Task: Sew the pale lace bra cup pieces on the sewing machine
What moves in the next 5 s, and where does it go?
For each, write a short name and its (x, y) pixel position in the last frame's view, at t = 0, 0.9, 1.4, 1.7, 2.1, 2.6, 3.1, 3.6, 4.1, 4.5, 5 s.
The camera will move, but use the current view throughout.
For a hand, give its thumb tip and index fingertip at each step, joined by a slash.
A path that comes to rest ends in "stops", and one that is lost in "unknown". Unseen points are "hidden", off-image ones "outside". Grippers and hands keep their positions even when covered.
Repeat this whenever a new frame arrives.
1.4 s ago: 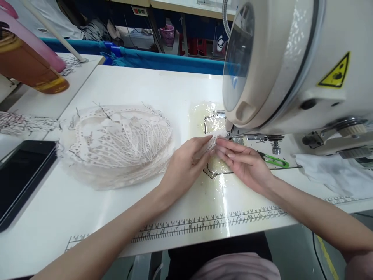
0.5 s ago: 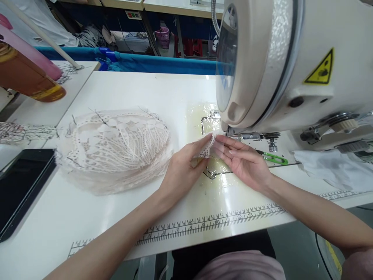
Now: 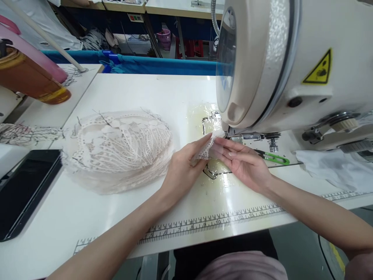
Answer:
pale lace bra cup piece: (209, 146) (198, 145) (197, 144) (197, 145) (196, 144) (195, 144) (198, 143) (200, 142) (209, 137) (216, 133) (216, 133)
pale lace bra cup piece: (119, 145) (119, 145) (119, 145) (119, 145) (119, 145) (119, 145) (119, 145) (119, 145) (119, 145) (119, 145) (136, 159)
left hand: (204, 158)/(210, 134) (186, 130)/(201, 132) (184, 130)/(199, 132) (183, 130)/(198, 133) (182, 130)/(198, 133) stops
right hand: (228, 153)/(221, 140) (220, 170)/(211, 145) (217, 175)/(208, 144) (216, 176)/(207, 143) (216, 176)/(207, 143) (215, 176)/(206, 143) (215, 177)/(206, 144) (215, 178)/(204, 151) (262, 157)/(252, 155) (279, 145)/(272, 143) (265, 150)/(259, 145)

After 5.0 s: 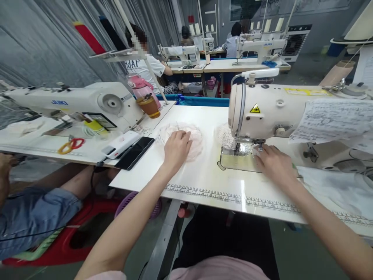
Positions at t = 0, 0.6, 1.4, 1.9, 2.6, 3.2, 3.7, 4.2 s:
pale lace bra cup piece: (185, 143) (232, 169) (232, 162) (234, 158) (234, 158) (232, 158) (227, 156) (231, 148)
left hand: (191, 141)/(193, 135) (227, 166)/(232, 171) (235, 168)/(241, 160) (232, 159)/(237, 151) (232, 158)/(238, 150) (233, 158)/(239, 149) (218, 181)/(222, 175) (225, 154)/(231, 155)
right hand: (261, 155)/(259, 152) (257, 158)/(254, 159) (247, 158)/(239, 161) (248, 155)/(239, 154) (248, 156)/(239, 153) (247, 156)/(239, 153) (251, 157)/(239, 155) (241, 157)/(236, 159)

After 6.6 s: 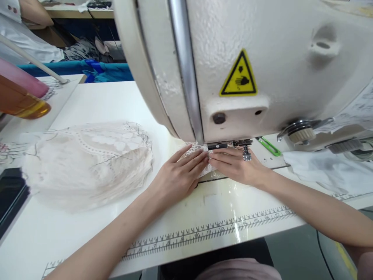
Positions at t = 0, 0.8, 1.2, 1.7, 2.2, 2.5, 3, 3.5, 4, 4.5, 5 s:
pale lace bra cup piece: (201, 159) (197, 155) (200, 155) (201, 155) (200, 155) (200, 154) (198, 153) (198, 152) (195, 155) (195, 157) (197, 159)
left hand: (200, 171)/(211, 160) (197, 166)/(208, 155) (200, 169)/(206, 154) (202, 169)/(209, 154) (205, 171)/(209, 155) (205, 169)/(209, 153) (201, 166)/(211, 160) (196, 163)/(202, 161) (187, 170)/(197, 173) (193, 170)/(195, 179) (201, 175)/(208, 161)
right hand: (220, 160)/(211, 162) (216, 163)/(205, 165) (218, 162)/(207, 167) (217, 162)/(208, 165) (220, 158)/(215, 160) (221, 154)/(216, 155) (223, 153)/(215, 154) (220, 159)/(209, 163) (217, 168)/(207, 169) (207, 178)/(207, 181) (208, 178)/(206, 182)

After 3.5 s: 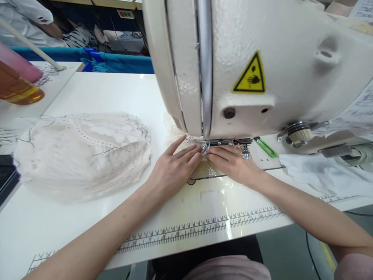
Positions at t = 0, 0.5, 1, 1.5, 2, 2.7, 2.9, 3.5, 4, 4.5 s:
pale lace bra cup piece: (197, 149) (195, 152) (195, 153) (196, 156) (197, 158) (198, 159) (199, 160) (202, 160) (202, 161) (196, 148)
left hand: (195, 159)/(200, 158) (186, 166)/(196, 170) (192, 166)/(193, 175) (199, 171)/(207, 159) (192, 174)/(207, 153) (193, 170)/(207, 151) (199, 171)/(209, 150) (201, 171)/(206, 149) (201, 170)/(208, 152) (195, 167)/(203, 161)
right hand: (219, 157)/(207, 161) (215, 166)/(206, 166) (205, 175)/(205, 177) (206, 174)/(204, 178) (205, 177)/(201, 180) (208, 173)/(204, 179) (213, 170)/(206, 177) (217, 160)/(217, 164) (222, 155)/(217, 157) (214, 163)/(206, 168)

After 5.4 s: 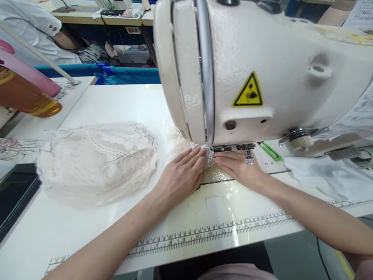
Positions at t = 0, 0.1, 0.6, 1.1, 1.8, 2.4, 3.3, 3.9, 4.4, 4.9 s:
pale lace bra cup piece: (197, 151) (195, 150) (188, 146) (186, 146) (187, 146) (186, 143) (186, 143) (184, 147) stops
pale lace bra cup piece: (99, 162) (99, 162) (99, 162) (99, 162) (99, 162) (99, 162) (99, 162) (116, 162) (113, 171) (186, 206)
left hand: (202, 168)/(208, 161) (202, 168)/(208, 158) (205, 171)/(213, 157) (205, 168)/(213, 154) (204, 168)/(214, 154) (204, 167)/(210, 152) (206, 169)/(209, 153) (110, 157)/(119, 151) (121, 149)/(126, 149) (194, 199)/(200, 192)
right hand: (221, 161)/(213, 164) (220, 160)/(213, 163) (221, 156)/(211, 157) (218, 157)/(212, 150) (217, 163)/(213, 156) unknown

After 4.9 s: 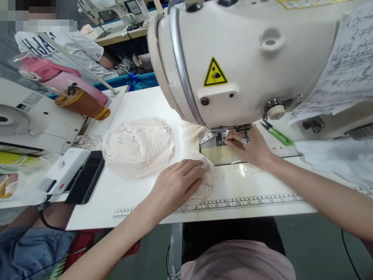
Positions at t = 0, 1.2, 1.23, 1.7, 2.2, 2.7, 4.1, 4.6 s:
pale lace bra cup piece: (195, 180) (211, 179) (210, 178) (212, 166) (211, 164) (211, 163) (212, 152) (211, 147)
left hand: (200, 174)/(206, 170) (221, 166)/(225, 152) (221, 165)/(225, 151) (220, 158)/(222, 143) (220, 155)/(220, 141) (219, 155)/(219, 140) (210, 159)/(214, 162) (213, 164)/(218, 159)
right hand: (227, 139)/(227, 144) (233, 146)/(224, 149) (234, 145)/(224, 148) (232, 142)/(222, 138) (226, 143)/(215, 136) (235, 139)/(217, 136) (225, 159)/(222, 157) (225, 156)/(221, 159)

